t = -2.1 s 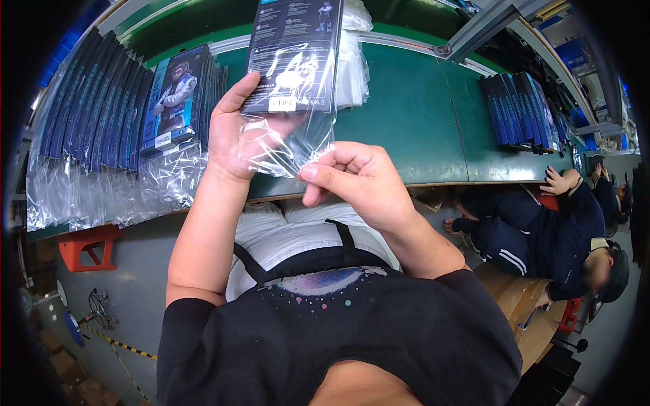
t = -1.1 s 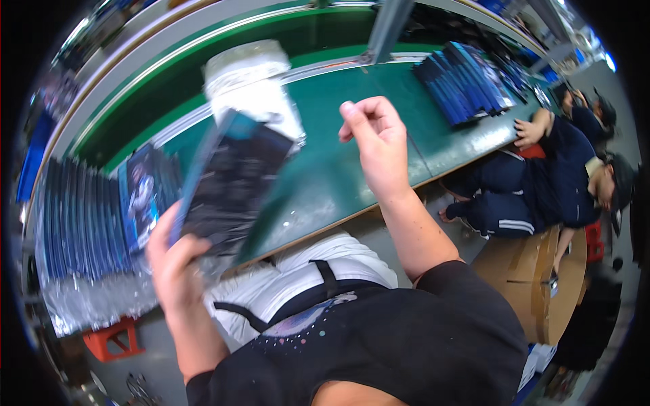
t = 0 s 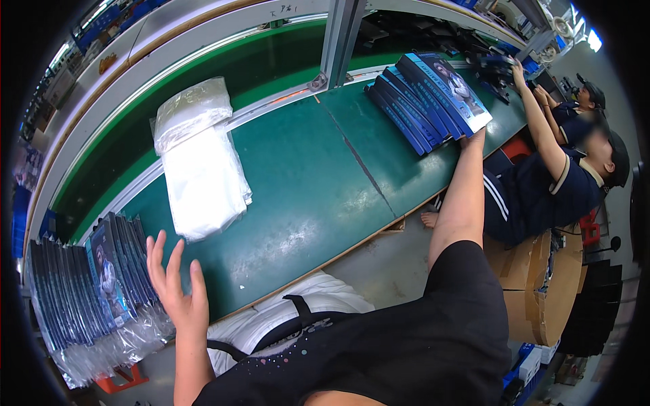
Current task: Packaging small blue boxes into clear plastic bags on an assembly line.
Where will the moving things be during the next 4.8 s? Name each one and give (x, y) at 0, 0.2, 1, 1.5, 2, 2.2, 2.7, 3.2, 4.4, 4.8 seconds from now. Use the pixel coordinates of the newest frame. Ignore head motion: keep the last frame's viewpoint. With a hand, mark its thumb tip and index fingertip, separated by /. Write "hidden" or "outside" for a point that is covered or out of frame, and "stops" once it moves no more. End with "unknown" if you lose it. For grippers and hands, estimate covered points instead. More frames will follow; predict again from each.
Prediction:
blue printed box: (447, 93) (431, 98) (385, 101) (319, 181) (252, 262) (260, 258) (251, 253) (208, 257) (96, 288) (104, 282)
clear plastic bag: hidden hidden hidden hidden (193, 187) (193, 190) (196, 212) (162, 244) (94, 283) (106, 292)
blue printed box: hidden hidden hidden hidden hidden hidden hidden hidden (367, 131) (379, 102)
left hand: (189, 266)/(179, 243) (193, 254)/(193, 235) (196, 232)/(197, 221) (197, 229)/(195, 223) (190, 230)/(191, 222) (188, 231)/(191, 225) (197, 254)/(194, 234) (174, 244)/(187, 230) (120, 325)/(92, 291) (149, 290)/(141, 269)
right hand: (474, 98)/(463, 93) (458, 97)/(446, 92) (384, 99)/(415, 57) (334, 152)/(277, 166) (236, 248)/(223, 220) (245, 245)/(237, 213) (242, 236)/(247, 214) (241, 306)/(223, 232) (311, 159)/(302, 153) (361, 113)/(401, 76)

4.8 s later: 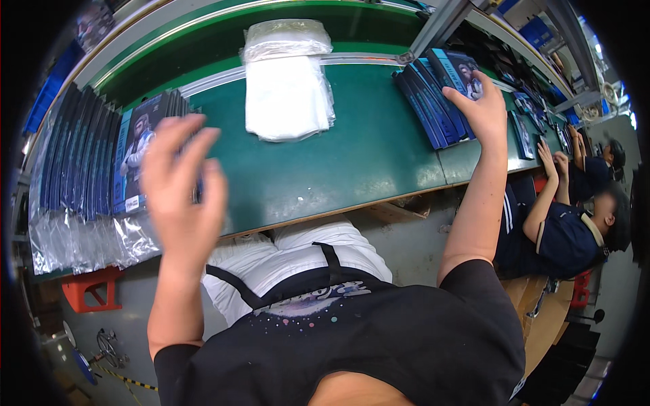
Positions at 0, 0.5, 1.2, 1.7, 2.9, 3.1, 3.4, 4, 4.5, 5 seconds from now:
blue printed box: (459, 86) (398, 139) (324, 185) (328, 181) (315, 164) (314, 170) (313, 173) (307, 173) (306, 182) (300, 186)
left hand: (206, 165)/(214, 136) (268, 132)/(276, 123) (265, 126)/(267, 121) (257, 126)/(261, 121) (255, 132)/(263, 120) (255, 137)/(263, 119) (246, 141)/(254, 121) (252, 117)/(258, 127) (266, 132)/(265, 132) (241, 132)/(257, 131)
right hand: (446, 89)/(478, 75) (407, 118)/(370, 114) (331, 153)/(310, 130) (328, 154)/(314, 125) (321, 144)/(325, 109) (320, 147)/(324, 115) (320, 150)/(323, 118) (321, 151)/(325, 130) (320, 160)/(322, 131) (316, 168)/(318, 128)

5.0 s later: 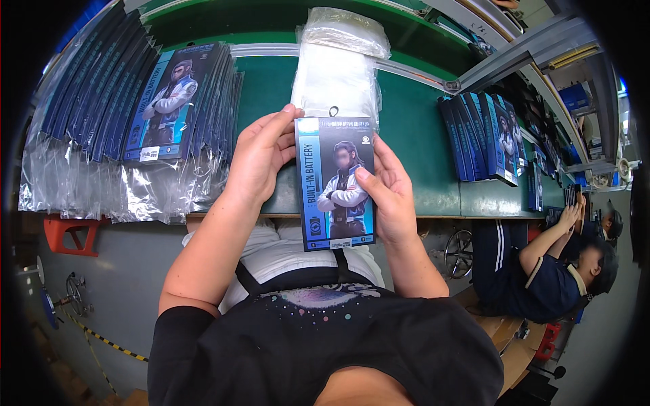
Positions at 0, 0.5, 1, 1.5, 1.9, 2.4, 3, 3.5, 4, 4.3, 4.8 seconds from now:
blue printed box: (336, 183) (333, 188) (325, 196) (324, 195) (328, 194) (333, 182) (333, 179) (332, 181) (317, 150) (391, 82) (395, 130)
clear plastic bag: (336, 89) (335, 90) (333, 91) (334, 92) (334, 92) (333, 97) (338, 100) (335, 119) (300, 122) (393, 105) (415, 140)
left hand: (292, 110)/(305, 113) (290, 120)/(303, 114) (293, 113)/(291, 116) (298, 119)/(299, 121) (296, 126)/(300, 119) (289, 122)/(295, 117) (299, 122)/(295, 116) (318, 123)/(319, 134) (291, 109)/(303, 105) (370, 208)/(387, 173) (318, 95)/(370, 115)
right hand: (358, 170)/(366, 130) (354, 173)/(358, 133) (343, 178)/(348, 138) (342, 179)/(346, 138) (346, 176)/(351, 138) (355, 169)/(361, 133) (357, 167)/(362, 139) (358, 169)/(360, 158) (340, 222)/(366, 135) (436, 157)/(466, 124) (470, 173)/(483, 170)

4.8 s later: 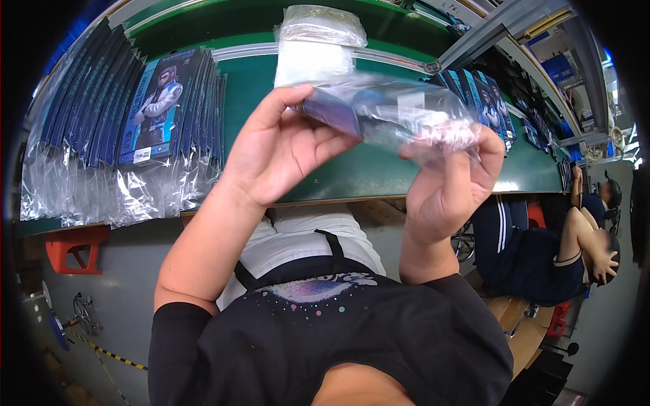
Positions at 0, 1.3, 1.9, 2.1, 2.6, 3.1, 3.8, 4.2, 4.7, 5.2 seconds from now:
blue printed box: (371, 107) (318, 126) (346, 135) (351, 160) (306, 182) (157, 88) (151, 94) stops
clear plastic bag: (391, 114) (318, 136) (347, 135) (352, 159) (306, 182) (156, 93) (148, 104) stops
blue printed box: hidden hidden hidden hidden hidden hidden (480, 99) (360, 163) (346, 175) (337, 157)
left hand: (292, 82)/(345, 96) (304, 125)/(308, 109) (314, 191)/(318, 99) (300, 210)/(338, 126) (244, 234)/(300, 153) (172, 106)/(140, 80) (299, 115)/(310, 106) (301, 111)/(308, 101) (291, 109)/(296, 107) (279, 112)/(290, 102)
right hand: (449, 137)/(462, 134) (326, 202)/(323, 196) (411, 128)/(399, 128) (402, 137)/(398, 144) (381, 176)/(389, 162) (444, 131)/(442, 123) (485, 95)/(495, 83) (384, 143)/(357, 125) (356, 148)/(338, 122) (348, 135)/(350, 107)

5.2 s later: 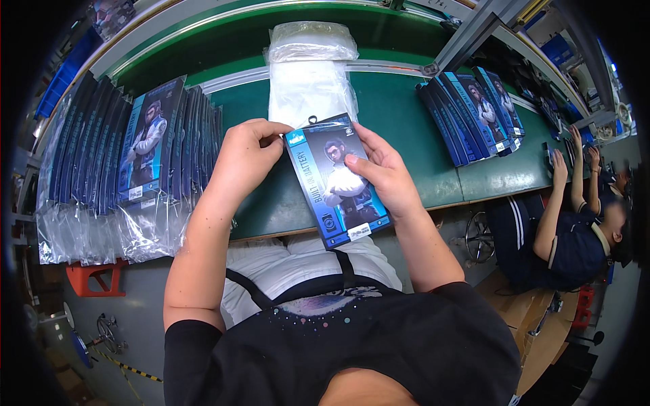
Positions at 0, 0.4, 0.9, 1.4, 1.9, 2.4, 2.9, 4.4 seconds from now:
blue printed box: (337, 181) (335, 170) (299, 146) (370, 164) (262, 149) (140, 145) stops
clear plastic bag: (312, 107) (316, 115) (295, 134) (363, 174) (256, 157) (138, 155) stops
blue printed box: hidden hidden hidden hidden hidden (476, 112) (462, 109) (340, 189)
left hand: (276, 141)/(286, 129) (282, 156)/(281, 129) (289, 134)/(297, 128) (309, 174)/(345, 183) (207, 211)/(207, 157) (175, 162)/(164, 127) (299, 155)/(311, 144) (291, 167)/(300, 142)
right hand: (346, 158)/(347, 126) (351, 155)/(359, 154) (330, 212)/(350, 123) (331, 226)/(321, 198) (401, 133)/(396, 129) (486, 97)/(496, 92) (456, 120)/(470, 94) (350, 164)/(355, 153)

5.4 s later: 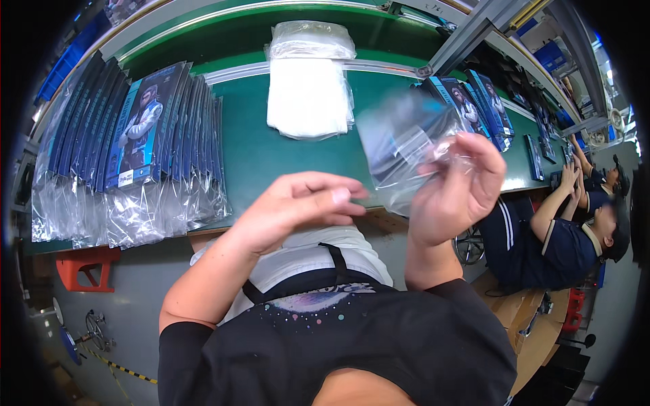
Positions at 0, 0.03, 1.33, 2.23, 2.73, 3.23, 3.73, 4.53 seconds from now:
blue printed box: (406, 132) (419, 153) (316, 185) (280, 246) (289, 251) (294, 244) (295, 231) (296, 238)
clear plastic bag: (411, 150) (419, 163) (310, 192) (274, 249) (283, 255) (289, 247) (290, 234) (290, 241)
left hand: (339, 183)/(355, 183) (331, 176)/(349, 178) (272, 224)/(286, 175) (230, 270)/(260, 237) (235, 286)/(248, 243) (230, 278)/(250, 232) (233, 268)/(255, 217) (238, 270)/(262, 223)
right hand: (430, 146)/(438, 119) (441, 147)/(449, 123) (371, 141)/(368, 148) (352, 238)/(359, 256) (360, 220)/(373, 238) (358, 218)/(369, 238) (349, 221)/(351, 212) (359, 216)/(366, 215)

